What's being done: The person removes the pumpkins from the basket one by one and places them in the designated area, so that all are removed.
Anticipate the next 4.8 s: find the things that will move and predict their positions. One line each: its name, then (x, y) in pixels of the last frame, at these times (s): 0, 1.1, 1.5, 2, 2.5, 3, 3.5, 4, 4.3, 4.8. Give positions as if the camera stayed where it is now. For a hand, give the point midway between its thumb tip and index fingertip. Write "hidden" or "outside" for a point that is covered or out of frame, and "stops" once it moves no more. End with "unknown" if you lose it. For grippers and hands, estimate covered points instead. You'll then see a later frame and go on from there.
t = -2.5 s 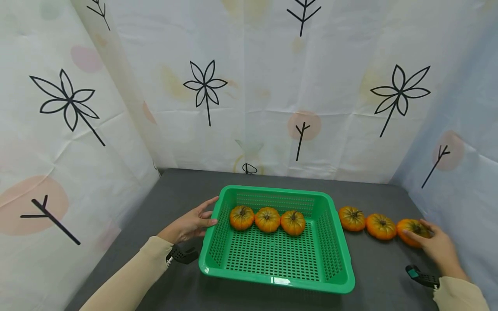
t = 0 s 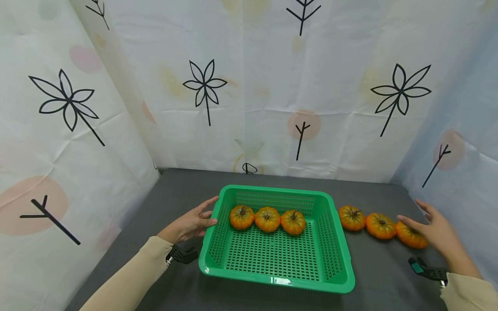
small orange pumpkin: (293, 222) (293, 222) (293, 222) (293, 222) (293, 222) (293, 222) (293, 222) (296, 213) (303, 204) (319, 192)
right hand: (411, 206) (332, 191) (305, 199) (291, 208) (290, 220) (290, 224) (289, 223) (292, 212) (299, 201) (316, 190)

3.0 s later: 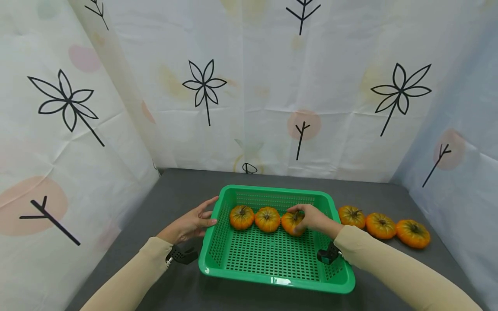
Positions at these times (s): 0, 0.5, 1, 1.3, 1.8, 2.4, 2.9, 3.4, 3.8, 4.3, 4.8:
small orange pumpkin: (293, 222) (294, 222) (296, 213) (303, 204) (319, 192) (350, 193) (368, 208) (372, 226) (365, 238) (362, 245) (362, 244)
right hand: (290, 224) (289, 223) (292, 212) (299, 201) (316, 190) (347, 189) (366, 202) (369, 223) (361, 236) (357, 242) (356, 240)

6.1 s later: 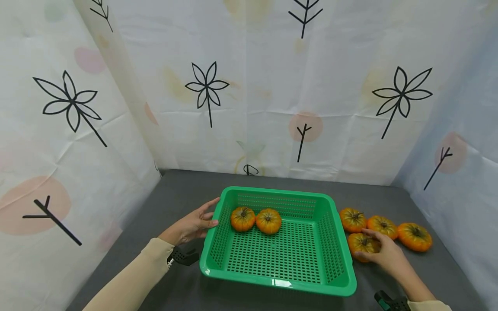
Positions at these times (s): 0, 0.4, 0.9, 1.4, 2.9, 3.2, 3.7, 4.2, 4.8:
small orange pumpkin: (268, 221) (268, 221) (268, 221) (268, 221) (268, 221) (268, 221) (267, 222) (273, 217) (289, 199)
right hand: (358, 242) (365, 231) (360, 198) (320, 190) (266, 218) (264, 222) (264, 224) (269, 216) (287, 198)

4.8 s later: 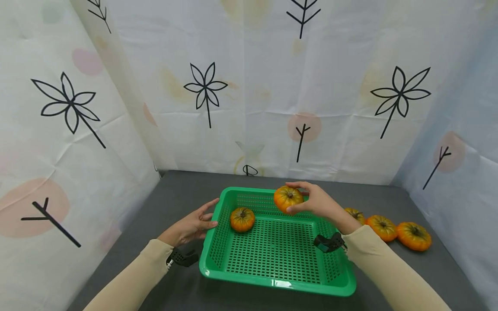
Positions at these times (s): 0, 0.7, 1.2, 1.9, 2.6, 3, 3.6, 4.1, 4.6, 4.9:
small orange pumpkin: (288, 200) (324, 196) (355, 213) (392, 236) (397, 252) stops
right hand: (286, 198) (322, 193) (355, 208) (392, 230) (397, 249) (393, 251) stops

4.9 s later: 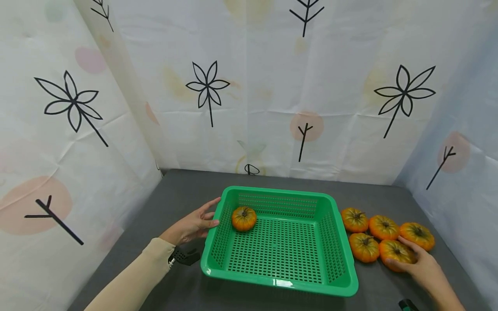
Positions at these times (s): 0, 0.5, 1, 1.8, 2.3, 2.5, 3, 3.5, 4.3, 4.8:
small orange pumpkin: (244, 219) (244, 219) (244, 219) (244, 219) (244, 219) (244, 219) (244, 219) (243, 219) (246, 216) (258, 206)
right hand: (395, 247) (397, 229) (362, 202) (269, 202) (248, 209) (246, 208) (241, 214) (240, 218) (243, 216) (254, 205)

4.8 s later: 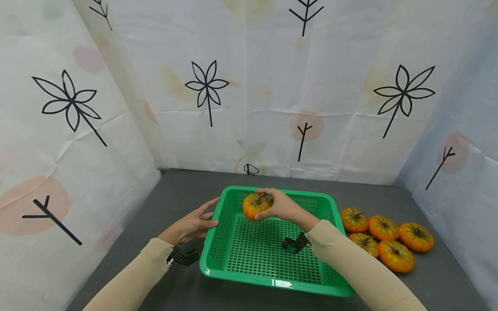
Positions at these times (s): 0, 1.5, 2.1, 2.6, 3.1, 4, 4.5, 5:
small orange pumpkin: (257, 206) (341, 192) (374, 207) (394, 223) (417, 239) (437, 256) (435, 262) (434, 262)
right hand: (253, 205) (339, 188) (373, 202) (394, 215) (420, 230) (444, 252) (440, 259) (435, 259)

